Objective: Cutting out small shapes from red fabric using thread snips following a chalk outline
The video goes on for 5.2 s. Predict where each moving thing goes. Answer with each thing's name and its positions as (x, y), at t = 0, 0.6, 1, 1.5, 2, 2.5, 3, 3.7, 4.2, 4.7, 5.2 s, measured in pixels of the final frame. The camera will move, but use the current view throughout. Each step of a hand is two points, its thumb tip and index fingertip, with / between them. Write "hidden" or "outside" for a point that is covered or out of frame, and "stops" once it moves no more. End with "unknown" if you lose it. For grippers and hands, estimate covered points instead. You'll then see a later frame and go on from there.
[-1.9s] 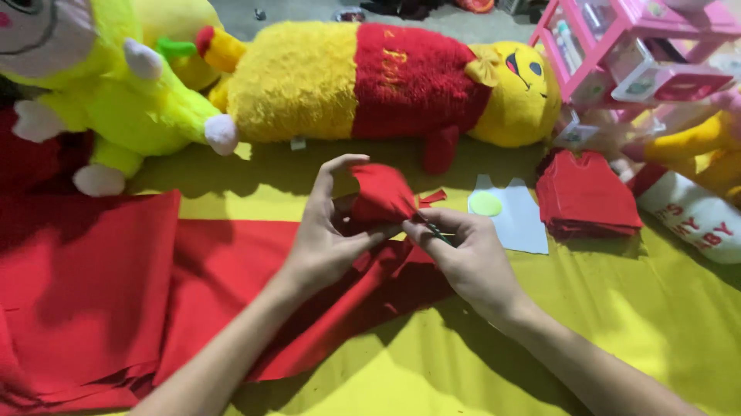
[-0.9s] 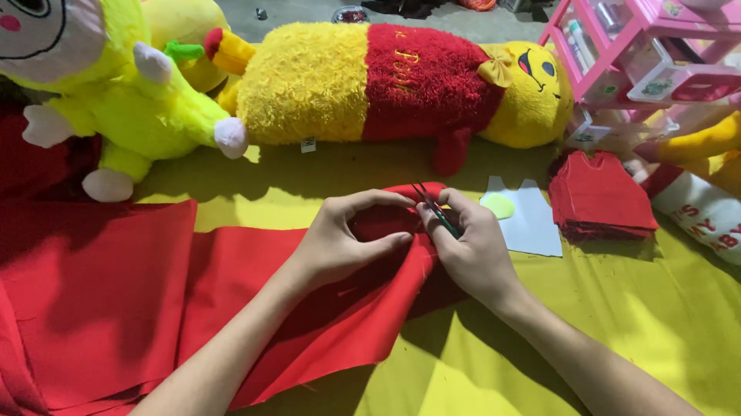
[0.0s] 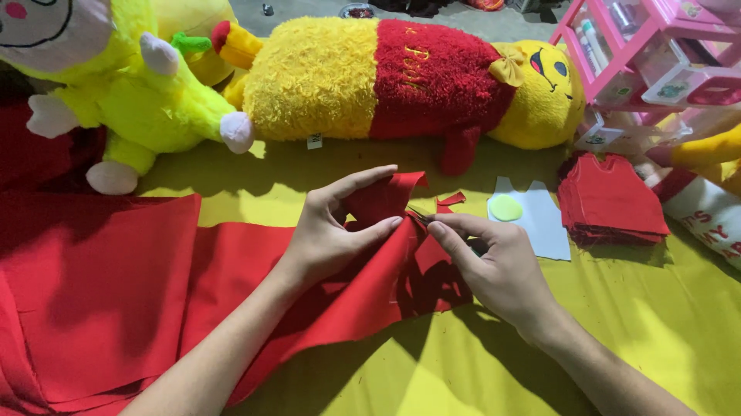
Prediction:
long red fabric strip: (338, 303) (330, 317) (332, 317) (330, 318) (328, 319) (329, 321) (328, 321) (328, 321) (329, 318) (329, 320) (340, 289)
left hand: (399, 220)/(392, 165) (404, 236)/(404, 175) (405, 240)/(407, 179) (405, 240)/(406, 177) (405, 242)/(404, 176) (407, 242)/(406, 176) (407, 246)/(410, 182) (408, 243)/(410, 180) (400, 226)/(402, 177) (404, 231)/(404, 179) (387, 204)/(374, 153)
right hand: (437, 225)/(421, 219) (435, 235)/(417, 221) (425, 236)/(409, 242) (423, 237)/(421, 261) (418, 232)/(415, 258) (419, 236)/(423, 266) (420, 239)/(407, 255) (418, 240)/(410, 265) (406, 228)/(410, 269) (410, 226)/(413, 266) (439, 225)/(427, 206)

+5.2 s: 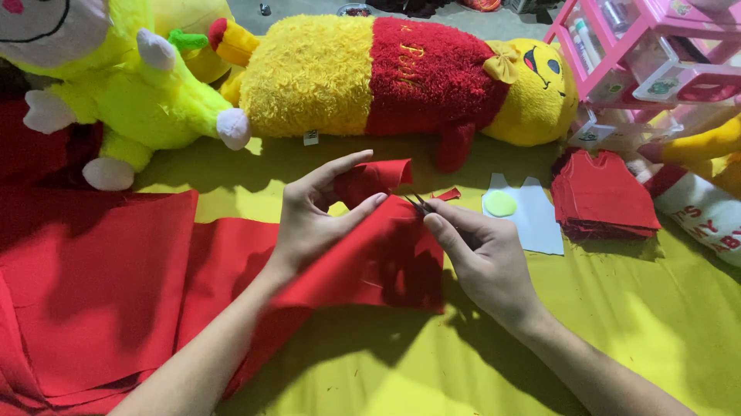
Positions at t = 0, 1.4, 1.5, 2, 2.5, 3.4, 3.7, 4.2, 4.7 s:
long red fabric strip: (336, 283) (324, 317) (324, 317) (322, 317) (326, 306) (324, 318) stops
red and green thread snips: (428, 211) (438, 231) (438, 231) (428, 240) (423, 226) (418, 225) (418, 226) (417, 228) (426, 231)
left hand: (382, 199)/(369, 149) (393, 226)/(404, 183) (401, 245)/(404, 179) (386, 234)/(387, 161) (381, 216)/(378, 153) (395, 228)/(389, 162) (398, 231)/(392, 163) (401, 240)/(401, 171) (392, 230)/(394, 160)
right hand: (433, 219)/(422, 201) (417, 233)/(407, 229) (419, 234)/(408, 230) (418, 239)/(415, 220) (424, 224)/(408, 216) (413, 229)/(399, 210) (416, 231)/(399, 217) (417, 233)/(403, 238) (420, 232)/(429, 268)

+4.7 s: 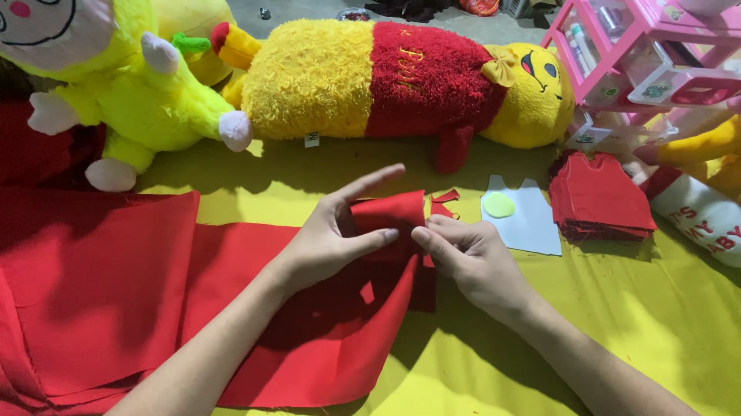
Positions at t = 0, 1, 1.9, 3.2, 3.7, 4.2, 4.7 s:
long red fabric strip: (324, 319) (323, 319) (318, 322) (320, 320) (319, 321) (315, 324) (312, 331)
red and green thread snips: (426, 231) (419, 226) (411, 242) (418, 236) (418, 234) (410, 252) (400, 262)
small red vest-shaped fabric cutout: hidden hidden hidden (422, 211) (431, 214) (443, 233) (444, 245)
left hand: (392, 230)/(394, 161) (401, 234)/(403, 177) (390, 260)/(409, 209) (391, 240)/(399, 187) (388, 245)/(400, 192) (382, 264)/(406, 216) (376, 275)/(408, 230)
right hand: (420, 233)/(429, 268) (416, 222)/(441, 267) (419, 243)/(441, 275) (414, 227)/(430, 267) (413, 231)/(425, 259) (400, 245)/(402, 250) (399, 266)/(396, 254)

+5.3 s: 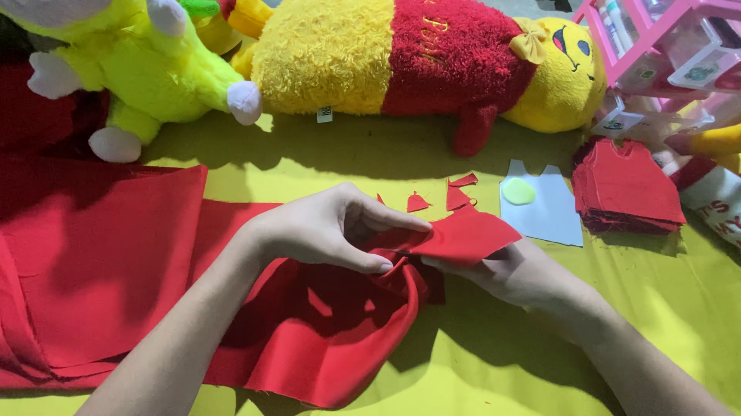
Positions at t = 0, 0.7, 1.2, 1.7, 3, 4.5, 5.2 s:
long red fabric strip: (320, 317) (320, 317) (320, 318) (321, 317) (331, 302) stops
red and green thread snips: (415, 259) (411, 262) (411, 261) (412, 258) (427, 214) (434, 213) (437, 218)
small red vest-shaped fabric cutout: (463, 236) (463, 238) (463, 239) (466, 238) (427, 168) (439, 184) (442, 191)
left hand: (385, 269)/(426, 226) (384, 271)/(424, 231) (388, 270)/(429, 229) (387, 268)/(427, 226) (412, 214)/(414, 138) (423, 233)/(426, 155) (424, 242)/(430, 166)
right hand: (414, 258)/(416, 261) (407, 258)/(417, 270) (410, 259)/(419, 271) (405, 255)/(415, 258) (433, 222)/(419, 216) (433, 216)/(465, 260) (413, 217)/(431, 253)

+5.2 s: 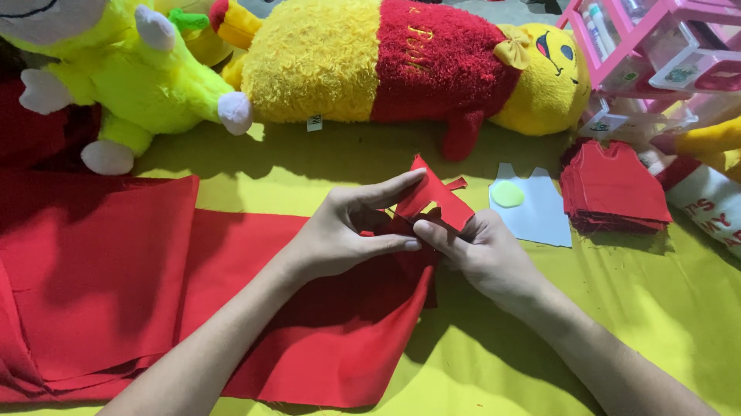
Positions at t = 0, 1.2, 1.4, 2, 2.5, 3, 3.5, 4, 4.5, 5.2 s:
long red fabric strip: (326, 312) (327, 300) (327, 300) (327, 300) (327, 300) (327, 300) (327, 300) (331, 309) (333, 298) (335, 271)
red and green thread snips: (426, 223) (462, 236) (462, 236) (462, 236) (462, 236) (462, 236) (462, 236) (435, 203) (494, 171) (464, 200)
small red vest-shaped fabric cutout: (431, 196) (384, 193) (415, 226) (620, 172) (619, 173) (616, 174) (621, 179) stops
left hand: (414, 247)/(418, 172) (369, 192)/(356, 155) (394, 231)/(405, 165) (594, 161)/(570, 90) (600, 232)/(606, 190) (605, 233)/(609, 197) (444, 221)/(429, 186) (399, 289)/(406, 149) (400, 235)/(403, 222) (365, 164)/(374, 148)
right hand: (403, 223)/(422, 257) (435, 214)/(421, 194) (459, 206)/(468, 143) (646, 161)/(645, 155) (639, 178)/(643, 177) (643, 178)/(645, 171) (535, 230)/(539, 213) (445, 219)/(446, 205) (471, 175)/(466, 179) (437, 216)/(446, 224)

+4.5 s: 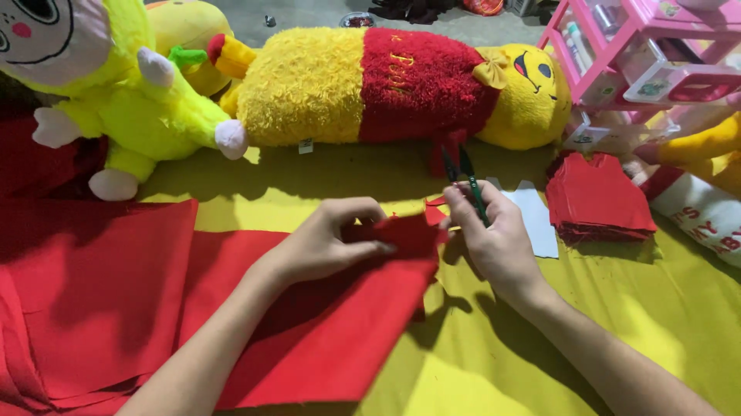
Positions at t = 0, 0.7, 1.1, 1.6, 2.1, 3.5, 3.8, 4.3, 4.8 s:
long red fabric strip: (318, 314) (320, 288) (313, 307) (310, 265) (317, 288) (323, 299) (318, 299) (320, 297) (321, 293)
red and green thread snips: (469, 187) (442, 215) (446, 209) (434, 221) (441, 220) (477, 197) (468, 206) (450, 213) (454, 212)
left hand: (384, 250)/(387, 238) (349, 184)/(356, 168) (391, 240)/(386, 217) (337, 191)/(343, 151) (376, 196)/(344, 210) (398, 252)/(411, 228) (388, 238)/(395, 199) (387, 238)/(389, 184) (363, 212)/(380, 181)
right hand: (450, 192)/(447, 194) (420, 231)/(429, 239) (428, 218)/(432, 220) (422, 218)/(405, 252) (395, 234)/(432, 249) (423, 208)/(467, 222) (427, 203)/(455, 229) (424, 223)/(440, 241) (425, 219)/(432, 233)

